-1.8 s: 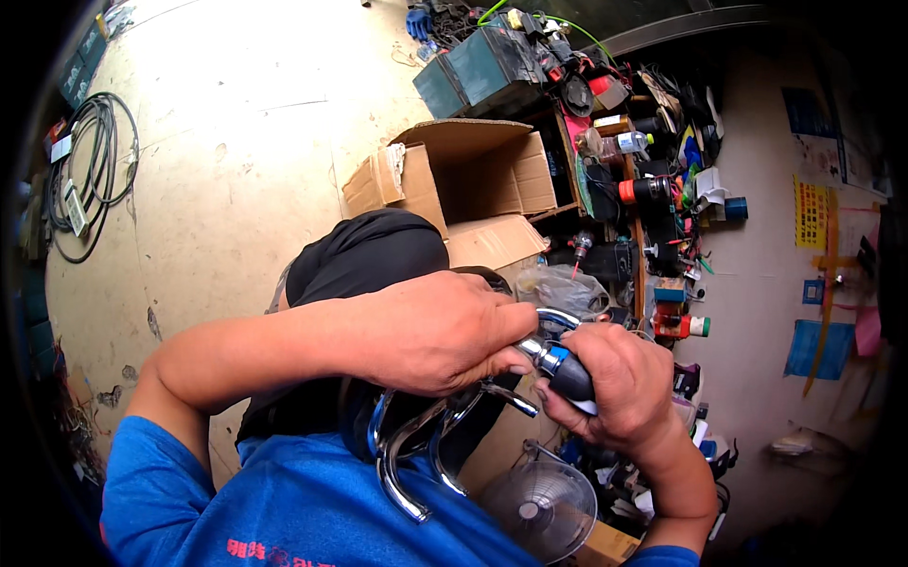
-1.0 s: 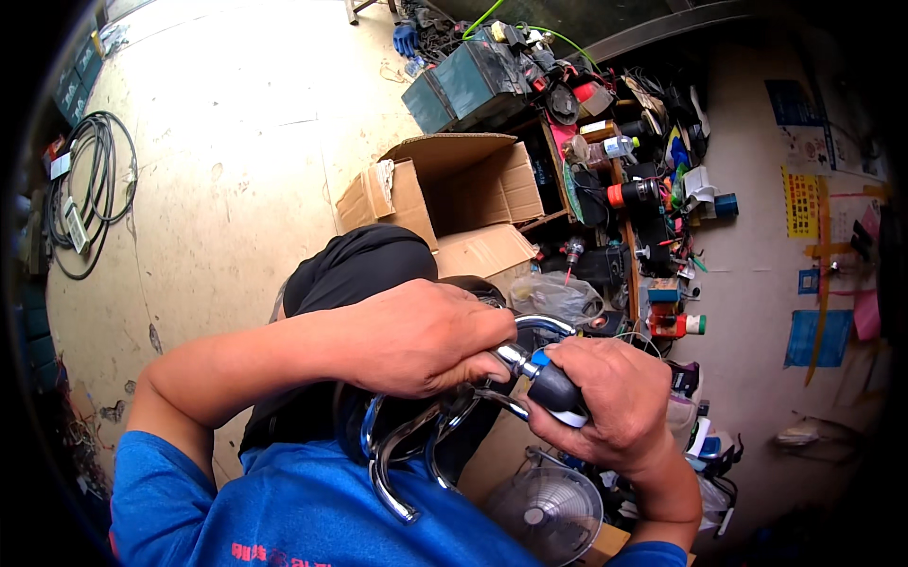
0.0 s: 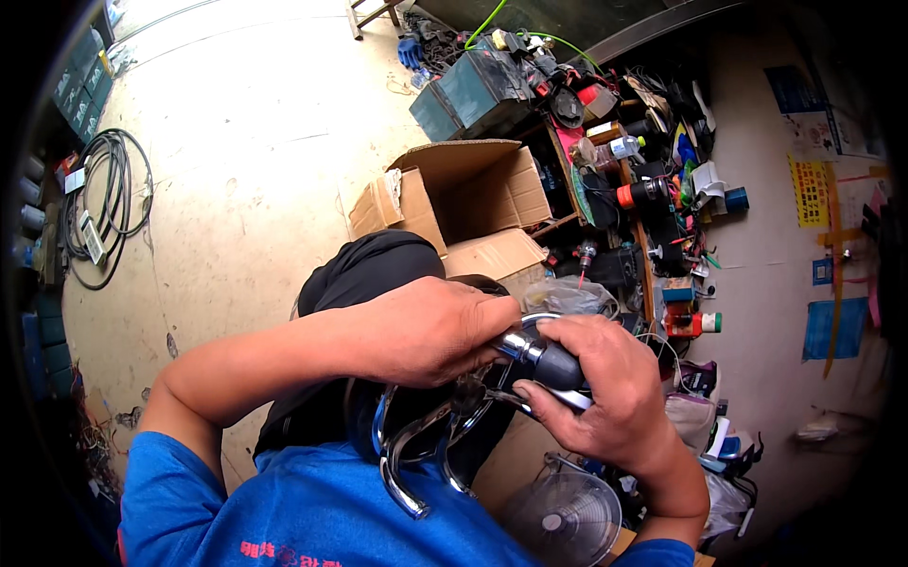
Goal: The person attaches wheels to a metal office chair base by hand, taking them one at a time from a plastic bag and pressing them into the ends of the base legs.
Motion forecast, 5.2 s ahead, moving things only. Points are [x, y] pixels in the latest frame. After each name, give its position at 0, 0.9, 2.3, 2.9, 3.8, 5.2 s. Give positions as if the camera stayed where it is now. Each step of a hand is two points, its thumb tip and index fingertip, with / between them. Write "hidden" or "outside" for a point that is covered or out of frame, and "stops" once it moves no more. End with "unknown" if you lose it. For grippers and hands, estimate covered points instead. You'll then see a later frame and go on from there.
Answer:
chrome five-leg chair base with black seat: [434, 397] [437, 397] [437, 397] [448, 382] [460, 391] [465, 387]
black and white caster wheel: [559, 369] [558, 367] [575, 348] [592, 347] [598, 363] [593, 359]
left hand: [490, 356]/[496, 335] [496, 355]/[493, 332] [509, 338]/[516, 312] [511, 342]/[528, 313] [518, 353]/[521, 334] [537, 350]/[516, 329]
right hand: [529, 383]/[548, 331] [528, 373]/[548, 331] [549, 369]/[582, 317] [561, 362]/[586, 317] [562, 373]/[585, 340] [558, 369]/[582, 325]

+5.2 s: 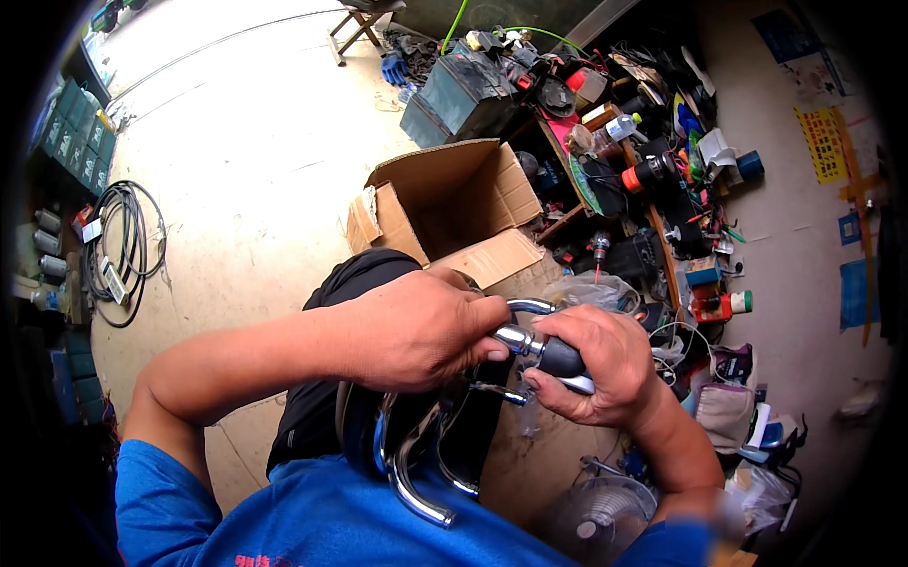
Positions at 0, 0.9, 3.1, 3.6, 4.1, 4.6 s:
chrome five-leg chair base with black seat: [423, 397] [425, 400] [439, 429] stops
black and white caster wheel: [563, 361] [555, 353] [581, 383] [580, 386] [583, 382] [583, 395]
left hand: [499, 355]/[478, 333] [483, 348]/[476, 323] [499, 385]/[510, 352] [518, 382]/[510, 355] [519, 382]/[510, 355] [501, 380]/[514, 348]
right hand: [527, 375]/[543, 323] [595, 369]/[556, 302] [544, 406]/[570, 358] [559, 386]/[574, 364] [553, 391]/[569, 364] [559, 405]/[548, 375]

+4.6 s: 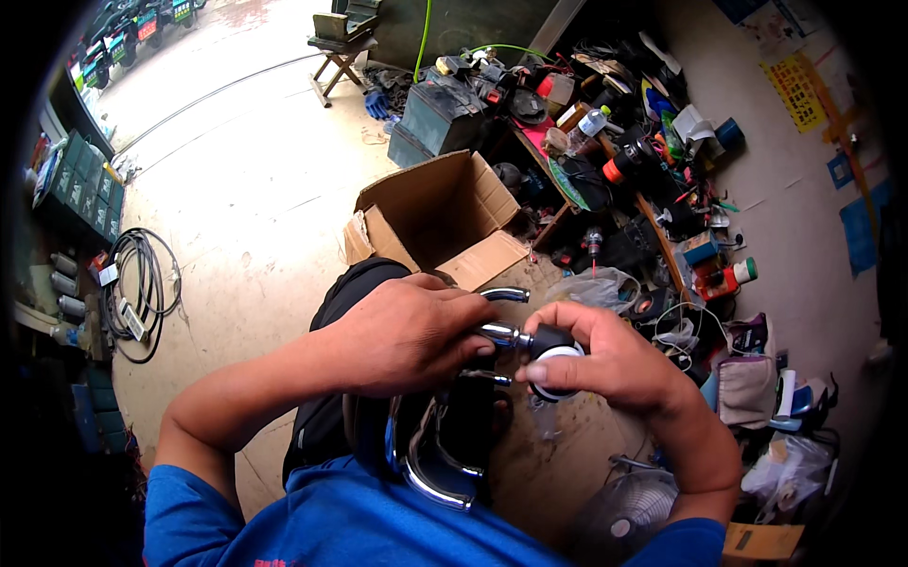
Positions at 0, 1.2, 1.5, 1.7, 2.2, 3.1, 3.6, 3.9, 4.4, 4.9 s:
black and white caster wheel: [555, 357] [543, 336] [536, 336] [534, 335] [535, 338] [546, 347] [543, 333] [539, 335] [539, 328] [539, 337]
left hand: [476, 352]/[485, 322] [495, 344]/[513, 316] [486, 348]/[507, 318] [484, 343]/[501, 314] [485, 343]/[503, 315] [468, 344]/[500, 317] [472, 337]/[498, 310] [474, 339]/[496, 312] [482, 337]/[503, 308] [485, 345]/[501, 313]
right hand: [527, 365]/[521, 344] [540, 365]/[543, 307] [525, 370]/[534, 308] [522, 371]/[533, 305] [515, 374]/[531, 302] [523, 373]/[544, 316] [515, 363]/[530, 305] [516, 354]/[523, 308] stops

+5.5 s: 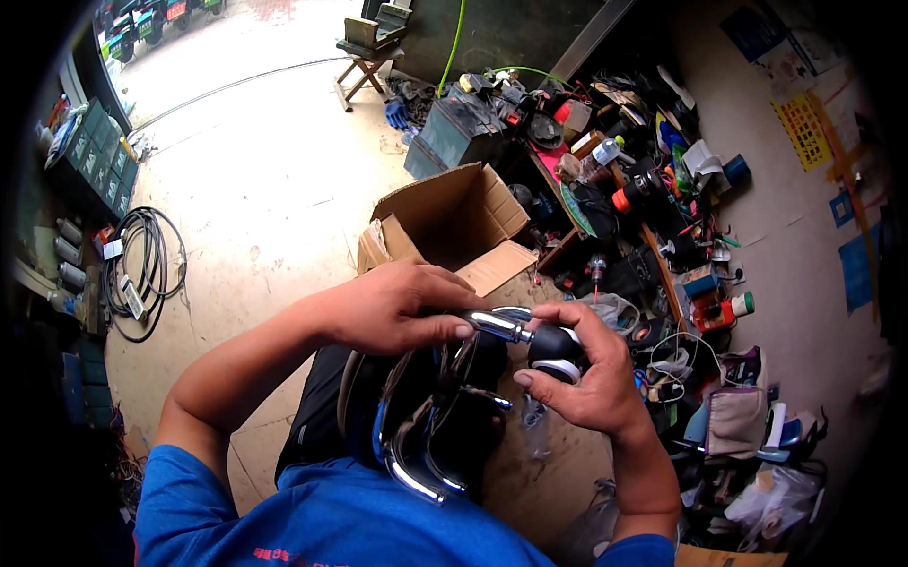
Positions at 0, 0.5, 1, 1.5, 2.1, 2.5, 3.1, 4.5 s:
chrome five-leg chair base with black seat: [428, 386] [424, 382] [411, 366] [411, 366] [416, 368] [415, 370] [422, 394] [414, 358]
black and white caster wheel: [556, 352] [548, 364] [536, 344] [521, 335] [538, 339] [528, 333] [541, 359] [405, 197]
left hand: [467, 334]/[487, 309] [470, 343]/[480, 330] [460, 337]/[470, 323] [455, 339]/[465, 322] [455, 335]/[464, 319] [445, 335]/[455, 317] [453, 347]/[461, 329] [331, 311]/[360, 320]
right hand: [524, 376]/[539, 313] [517, 376]/[520, 319] [507, 363]/[497, 296] [493, 355]/[474, 288] [517, 374]/[519, 304] [524, 373]/[541, 304] [545, 402]/[570, 312] outside

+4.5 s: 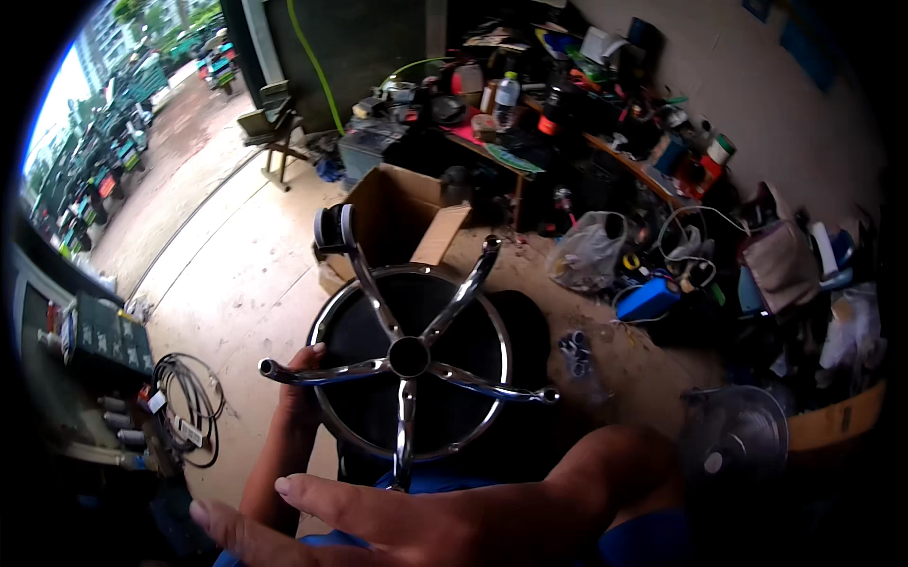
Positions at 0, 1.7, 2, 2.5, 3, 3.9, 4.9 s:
chrome five-leg chair base with black seat: [409, 357] [406, 378] [401, 374] [416, 372] [411, 375] [421, 378] [423, 375]
black and white caster wheel: [335, 228] [313, 269] [292, 263] [292, 244] [283, 248] [330, 296] [378, 280]
clear plastic bag of caster wheels: [579, 361] [579, 361] [579, 361] [591, 360] [593, 357] [641, 292] [250, 168]
left hand: [318, 346]/[349, 344] [301, 357]/[322, 342] [285, 352]/[314, 343] [290, 351]/[315, 343] [288, 356]/[311, 345] [296, 338]/[313, 331] [219, 256]/[268, 189]
right hand: outside [591, 350]/[590, 346] [575, 379]/[577, 376] [596, 412]/[591, 417] [602, 393]/[600, 394] [672, 285]/[669, 281] [299, 60]/[315, 49]

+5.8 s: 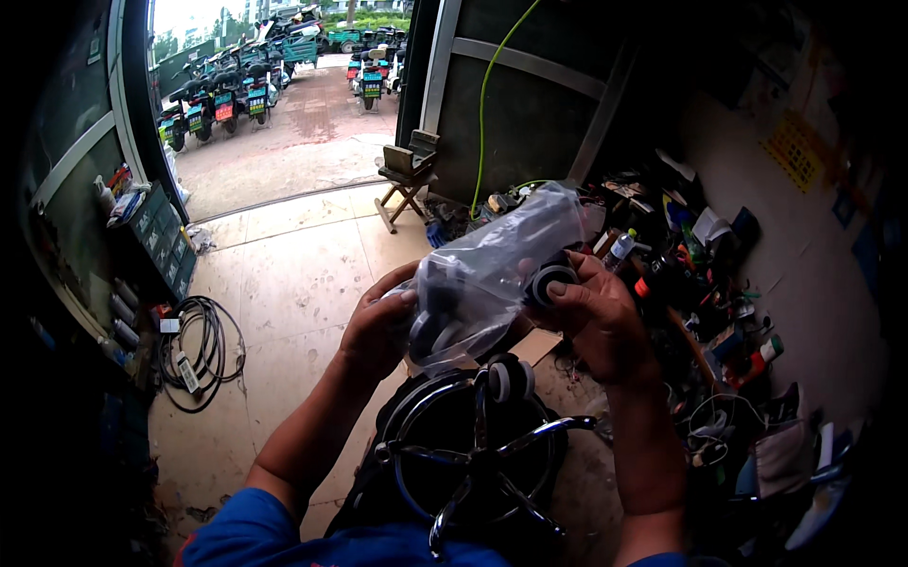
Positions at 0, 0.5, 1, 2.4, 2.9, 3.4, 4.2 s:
chrome five-leg chair base with black seat: [480, 461] [480, 461] [480, 461] [485, 453] [457, 474] stops
black and white caster wheel: [508, 380] [508, 380] [508, 380] [558, 363] [590, 488] [578, 479] [558, 467]
clear plastic bag of caster wheels: [482, 283] [488, 257] [602, 309] [565, 506] hidden hidden hidden
black and white caster wheel: [550, 286] [627, 312] [649, 350] [600, 508] [652, 454] [593, 427] [562, 419]
left hand: [408, 292]/[434, 264] [434, 280]/[459, 254] [569, 275]/[572, 271] [425, 408]/[426, 406] [502, 421]/[483, 411] [512, 421]/[506, 419] [514, 406]/[514, 414]
right hand: [557, 285]/[540, 262] [634, 314]/[628, 277] [672, 321]/[657, 301] [615, 498]/[608, 500] [660, 460]/[663, 440] [581, 436]/[586, 405] [537, 430]/[558, 392]

